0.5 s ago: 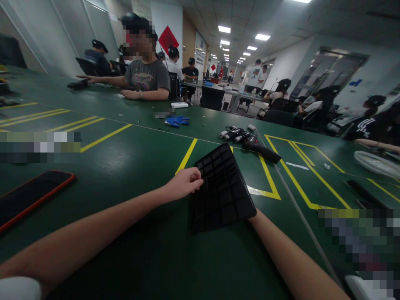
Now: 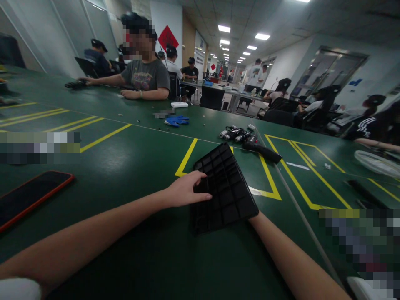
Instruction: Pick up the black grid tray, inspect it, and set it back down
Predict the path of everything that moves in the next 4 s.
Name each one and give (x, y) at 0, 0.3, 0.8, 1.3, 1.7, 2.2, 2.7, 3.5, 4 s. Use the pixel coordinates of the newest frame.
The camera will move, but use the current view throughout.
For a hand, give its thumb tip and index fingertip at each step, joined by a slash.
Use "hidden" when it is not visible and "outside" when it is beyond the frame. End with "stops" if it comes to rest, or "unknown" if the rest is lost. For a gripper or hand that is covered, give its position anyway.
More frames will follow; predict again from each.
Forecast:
black grid tray: (223, 189) (222, 190) (167, 149) (167, 150) (167, 150) (167, 150) (167, 150) (168, 149) (168, 152)
left hand: (210, 197)/(207, 179) (210, 198)/(207, 178) (175, 151)/(160, 151) (183, 192)/(200, 183) (198, 232)/(211, 205) outside (182, 198)/(179, 190) (165, 149)/(163, 144) (163, 155)/(160, 150)

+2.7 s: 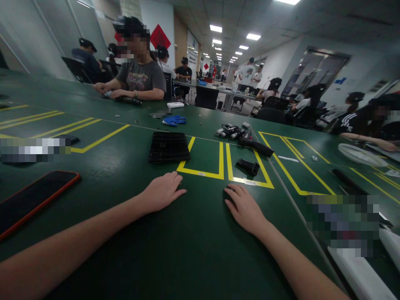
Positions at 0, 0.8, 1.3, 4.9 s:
black grid tray: (169, 148) (168, 147) (168, 150) (218, 174)
left hand: (186, 190)/(182, 183) (166, 147)/(163, 143) (164, 152)/(160, 148) (207, 168)/(204, 172)
right hand: (228, 202)/(223, 190) (244, 167)/(249, 160) (238, 167)/(243, 161) unknown

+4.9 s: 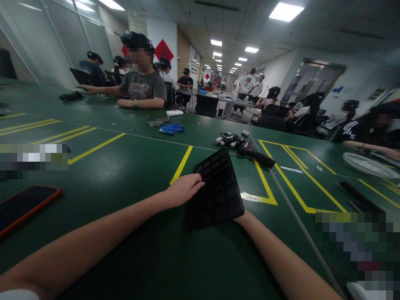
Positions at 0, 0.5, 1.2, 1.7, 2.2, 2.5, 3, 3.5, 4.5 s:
black grid tray: (216, 190) (215, 189) (185, 159) (180, 159) stops
small black plastic bracket: hidden hidden (245, 176) (243, 179) (248, 183) stops
left hand: (203, 183)/(200, 187) (202, 186)/(201, 179) (184, 161)/(175, 161) (177, 174)/(190, 167) (186, 212)/(196, 205) (189, 216)/(194, 208) (188, 219)/(194, 213) (186, 224)/(192, 220) (179, 205)/(180, 202)

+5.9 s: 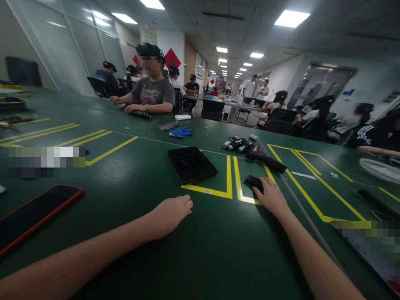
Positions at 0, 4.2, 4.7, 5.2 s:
black grid tray: (192, 164) (231, 202) (231, 199) (227, 181)
left hand: (191, 212)/(190, 215) (206, 183)/(207, 183) (216, 202)/(215, 184) (216, 180)/(211, 172)

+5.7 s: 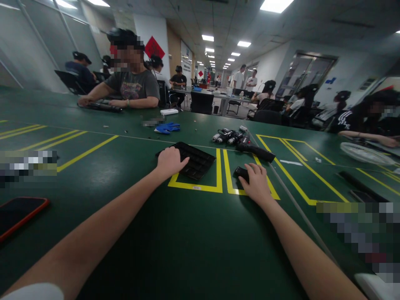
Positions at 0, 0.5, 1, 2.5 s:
black grid tray: (188, 160) (187, 162) (187, 162) (200, 167)
small black plastic bracket: (242, 174) (245, 178) (243, 176) (233, 182)
left hand: (189, 158)/(180, 157) (179, 210)/(193, 201) (206, 284)/(221, 269) (194, 169)/(188, 165)
right hand: (240, 177)/(243, 166) (197, 245)/(190, 220) (244, 178)/(245, 168) (231, 186)/(231, 176)

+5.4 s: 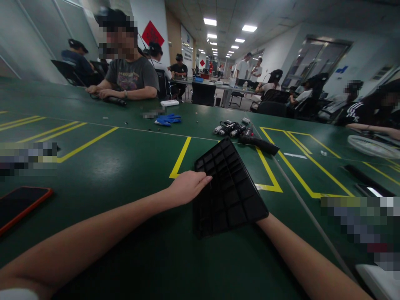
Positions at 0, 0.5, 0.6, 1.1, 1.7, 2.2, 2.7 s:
black grid tray: (227, 188) (228, 188) (228, 188) (193, 153) (184, 152) stops
left hand: (211, 179)/(201, 188) (209, 190)/(208, 176) (210, 195)/(209, 178) (194, 157)/(184, 154) (195, 196)/(209, 182) (201, 210)/(213, 200) (206, 207)/(204, 201)

